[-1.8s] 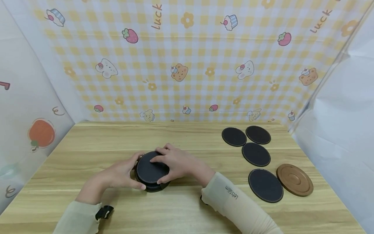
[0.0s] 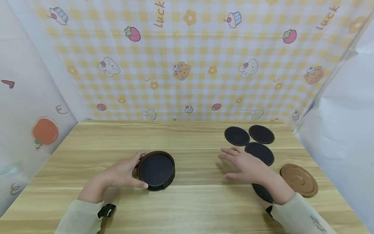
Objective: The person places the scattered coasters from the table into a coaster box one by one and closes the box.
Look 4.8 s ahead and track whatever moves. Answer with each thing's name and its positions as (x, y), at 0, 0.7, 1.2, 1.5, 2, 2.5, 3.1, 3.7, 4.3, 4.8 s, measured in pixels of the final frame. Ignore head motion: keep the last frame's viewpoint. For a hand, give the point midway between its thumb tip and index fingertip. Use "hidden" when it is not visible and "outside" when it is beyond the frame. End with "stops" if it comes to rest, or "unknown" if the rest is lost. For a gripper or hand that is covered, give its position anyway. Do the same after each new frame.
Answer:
round black coaster: (265, 190) (265, 190) (265, 190) (271, 186) (270, 186) (261, 184) (241, 177) (226, 172) (209, 170) (194, 168)
right hand: (219, 167) (258, 178) (268, 188) (266, 191) (264, 191) (256, 189) (238, 182) (223, 178) (205, 176) (190, 174)

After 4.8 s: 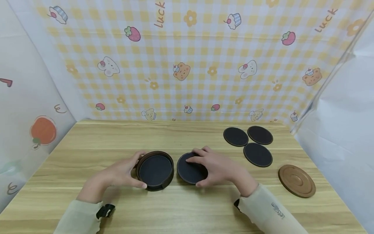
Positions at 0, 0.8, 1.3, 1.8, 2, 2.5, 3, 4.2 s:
round black coaster: (193, 168) (169, 167) (155, 166) (153, 167) (153, 167) (155, 169) stops
right hand: (189, 174) (164, 173) (153, 172) (150, 173) (150, 173) (155, 173) (181, 169) (244, 157)

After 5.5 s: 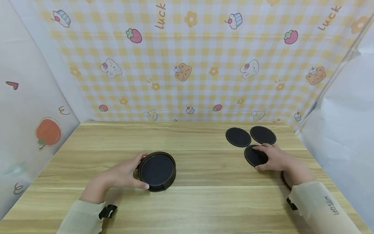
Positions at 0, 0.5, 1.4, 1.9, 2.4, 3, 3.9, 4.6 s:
round black coaster: (258, 157) (254, 157) (240, 156) (225, 156) (208, 156) (180, 160) (155, 168) (158, 168)
right hand: (253, 159) (249, 161) (235, 160) (220, 160) (203, 161) (176, 166) (151, 174) (156, 171)

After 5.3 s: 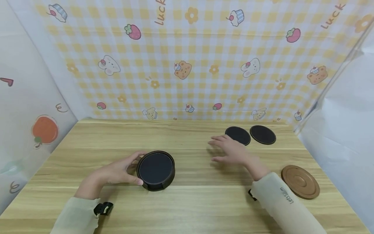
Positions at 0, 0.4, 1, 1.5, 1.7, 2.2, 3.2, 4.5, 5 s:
round black coaster: (238, 135) (238, 135) (237, 136) (237, 135) (236, 136) (237, 139) (224, 141) (184, 150) (165, 159)
right hand: (208, 151) (226, 143) (233, 138) (233, 138) (232, 139) (234, 142) (222, 145) (182, 156) (163, 166)

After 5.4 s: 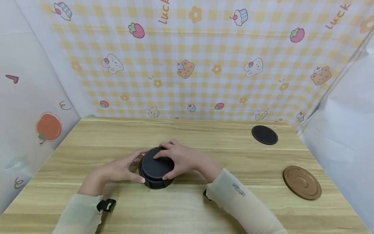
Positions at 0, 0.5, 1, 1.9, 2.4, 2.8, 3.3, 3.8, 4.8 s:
right hand: (156, 169) (153, 172) (160, 169) (213, 154) (234, 140) (246, 135) (258, 132) (261, 134) (255, 137)

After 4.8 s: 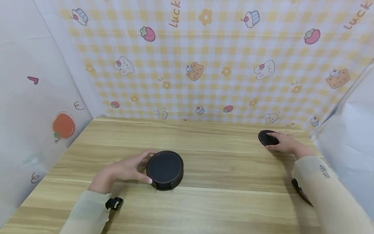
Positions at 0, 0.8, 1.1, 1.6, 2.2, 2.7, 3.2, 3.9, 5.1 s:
round black coaster: (271, 140) (261, 143) (256, 142) (245, 144) (228, 144) (209, 147) (190, 152) (164, 163) (163, 166)
right hand: (266, 141) (258, 145) (253, 145) (242, 146) (225, 147) (206, 151) (186, 157) (162, 170) (162, 172)

